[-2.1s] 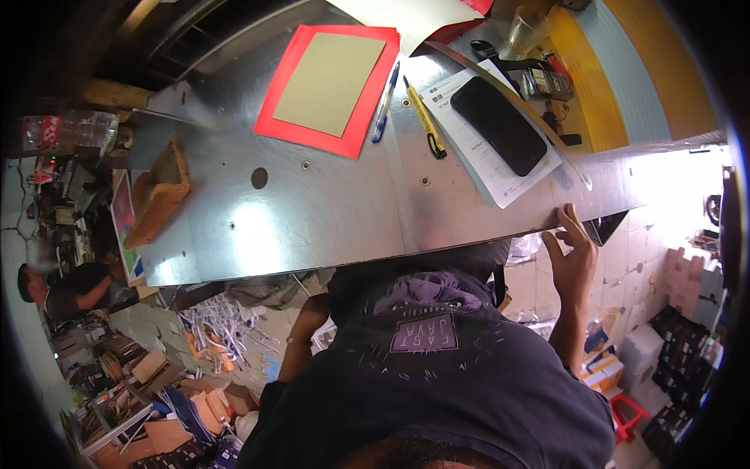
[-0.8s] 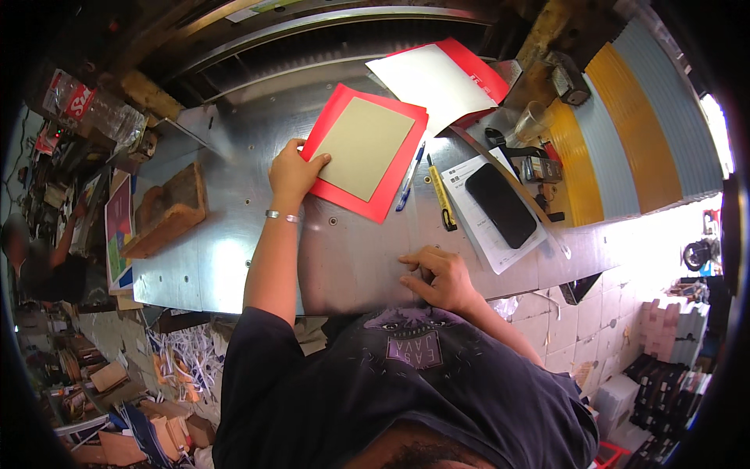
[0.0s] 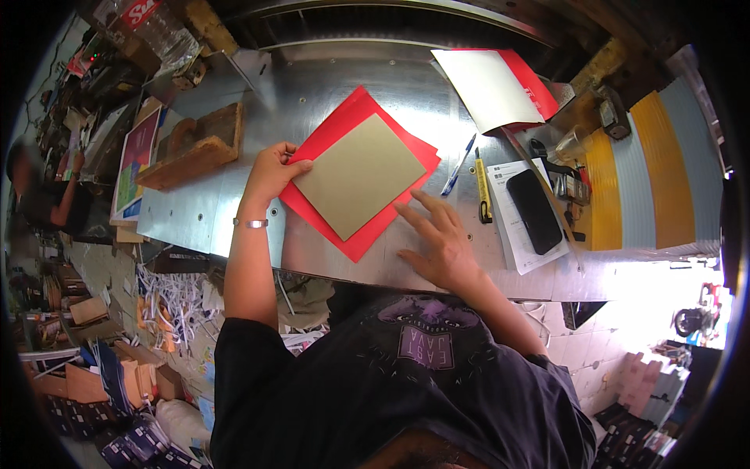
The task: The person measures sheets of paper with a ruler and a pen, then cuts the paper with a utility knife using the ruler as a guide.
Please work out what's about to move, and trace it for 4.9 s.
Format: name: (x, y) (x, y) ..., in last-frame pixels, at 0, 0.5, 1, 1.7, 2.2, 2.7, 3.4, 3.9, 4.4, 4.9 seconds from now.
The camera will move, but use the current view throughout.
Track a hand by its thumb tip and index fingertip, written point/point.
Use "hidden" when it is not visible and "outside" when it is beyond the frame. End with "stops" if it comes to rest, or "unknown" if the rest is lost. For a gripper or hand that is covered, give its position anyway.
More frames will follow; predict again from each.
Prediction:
olive-tan cardboard sheet: (360, 176) (390, 220) (402, 213) (401, 212) stops
red paper sheet: (357, 174) (361, 182) (355, 152) (350, 151) (350, 151) (325, 138) (227, 107) (231, 125) (256, 115) (282, 113)
red paper sheet: (434, 163) (350, 156) (339, 150) (333, 153) stops
left hand: (309, 162)/(305, 156) (314, 159)/(311, 160) (294, 147)/(295, 147) (248, 142)/(290, 144) (286, 148)/(290, 142) (274, 158)/(267, 143) (195, 156)/(186, 147) (193, 178)/(182, 156) (197, 171)/(192, 146) (215, 147)/(215, 122)
right hand: (403, 253)/(399, 203) (409, 277)/(405, 236) (418, 265)/(424, 238) stops

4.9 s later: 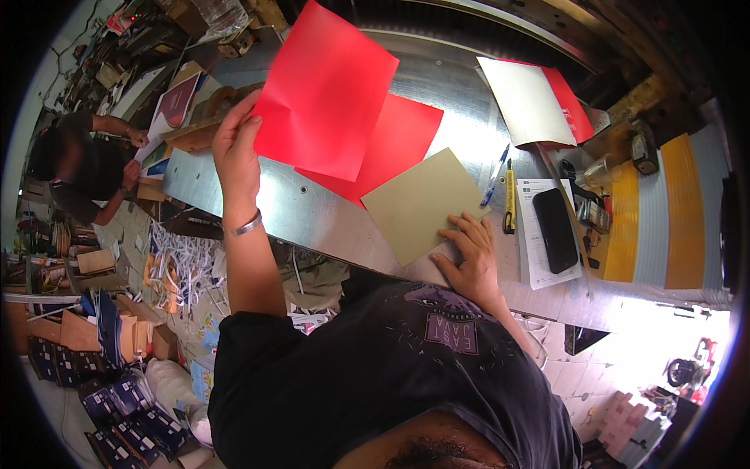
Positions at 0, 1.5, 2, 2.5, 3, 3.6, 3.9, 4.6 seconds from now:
olive-tan cardboard sheet: (424, 205) (429, 208) (426, 208) (424, 207) (412, 221) (411, 247) (423, 221) (536, 132)
red paper sheet: (325, 94) (362, 132) (333, 106) (331, 109) (307, 98) (326, 101) (338, 94) (333, 92)
left hand: (255, 117)/(258, 93) (300, 141)/(302, 127) (281, 139)/(276, 127) (284, 134)/(280, 120) (300, 132)/(275, 115) (307, 129)/(284, 112) (323, 135)/(296, 107) (324, 135)/(294, 112)
right hand: (437, 258)/(444, 233) (438, 258)/(446, 234) (438, 258)/(445, 234) (437, 256)/(443, 240) (431, 274)/(438, 238) (422, 294)/(407, 259) (453, 237)/(437, 217) (629, 319)/(634, 237)

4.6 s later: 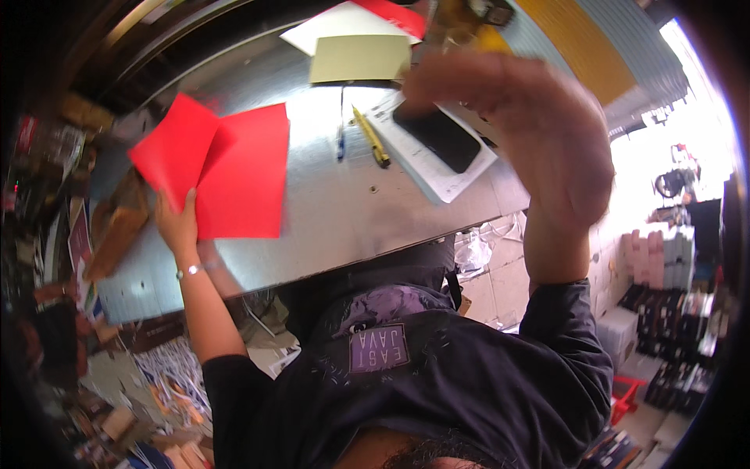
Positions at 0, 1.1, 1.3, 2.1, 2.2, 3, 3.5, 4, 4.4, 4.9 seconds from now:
red paper sheet: (243, 174) (243, 174) (243, 174) (254, 173) (255, 173) (271, 173) (269, 175) stops
long steel ruler: (487, 138) (487, 138) (450, 116) (405, 113) (391, 127) (307, 133) (304, 174) (306, 180) stops
yellow utility knife: (371, 137) (371, 137) (371, 137) (371, 137) (371, 137) (371, 137) (371, 137) (371, 137) (363, 114) (357, 132)
left hand: (192, 189)/(160, 187) (191, 188)/(160, 178) (191, 191)/(165, 172) (271, 193)/(253, 158) (283, 195)/(260, 157) (284, 167)/(255, 136) (275, 156)/(243, 124) (272, 151)/(247, 125) (272, 147)/(240, 126) (273, 149)/(241, 126)
right hand: (545, 155)/(459, 50) (504, 172)/(502, 144) (508, 161)/(502, 129) (488, 164)/(473, 164) (480, 178)/(466, 181) (408, 240)/(404, 251) (388, 270)/(400, 256) (386, 249)/(400, 224) (374, 146)/(363, 116) (365, 175)/(354, 142)

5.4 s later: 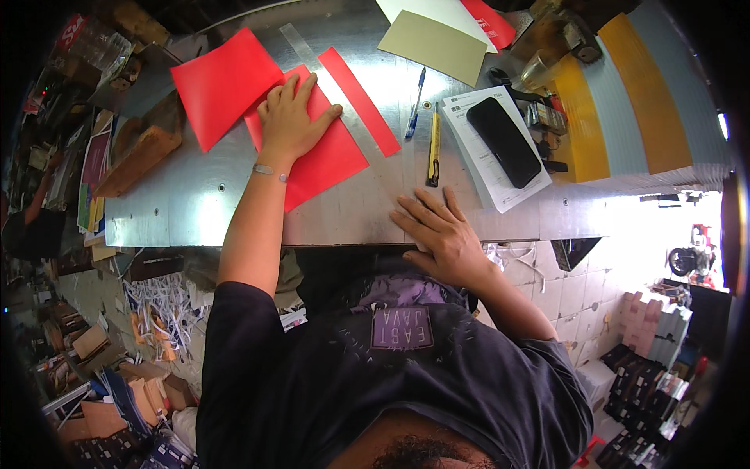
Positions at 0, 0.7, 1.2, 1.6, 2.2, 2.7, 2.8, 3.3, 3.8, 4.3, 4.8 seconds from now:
long steel ruler: (362, 138) (360, 144) (368, 132) (376, 121) (360, 133) (356, 139) (357, 140) stops
left hand: (337, 110)/(311, 76) (322, 109)/(302, 75) (316, 109)/(302, 73) (316, 109)/(307, 73) (277, 84)/(283, 65) (334, 121)/(306, 79) stops
right hand: (410, 257)/(396, 213) (395, 250)/(371, 216) (420, 248)/(409, 209) (422, 241)/(412, 204) (409, 247)/(401, 205) (402, 250)/(390, 208) (404, 252)/(394, 209) stops

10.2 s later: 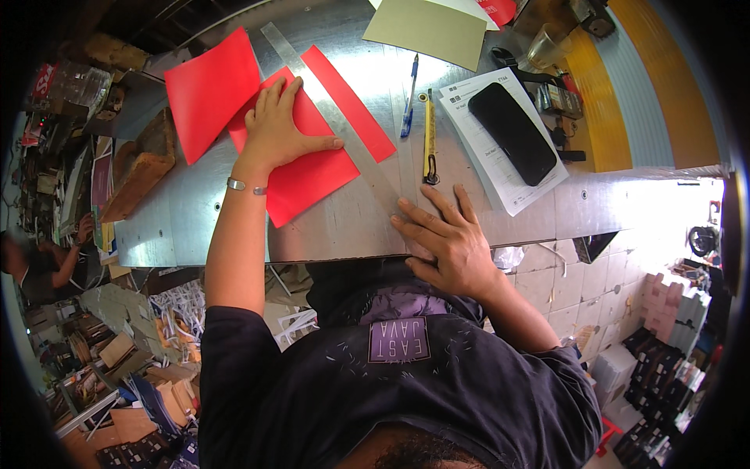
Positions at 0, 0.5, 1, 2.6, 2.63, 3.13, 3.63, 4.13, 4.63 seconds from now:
yellow utility knife: (430, 140) (430, 140) (430, 140) (430, 140) (430, 140) (439, 144) (412, 182) (398, 184) (394, 182)
left hand: (337, 151)/(294, 82) (337, 152)/(294, 82) (338, 154)/(293, 82) (343, 159)/(299, 94) (343, 159)/(298, 95) (342, 155)/(299, 104) stops
right hand: (416, 262)/(398, 221) (415, 263)/(398, 222) (416, 264)/(398, 223) (416, 234)/(403, 191) (416, 221)/(405, 176) (441, 179)/(437, 154) (430, 211)/(415, 166) (422, 223)/(403, 173) (418, 223)/(399, 171)

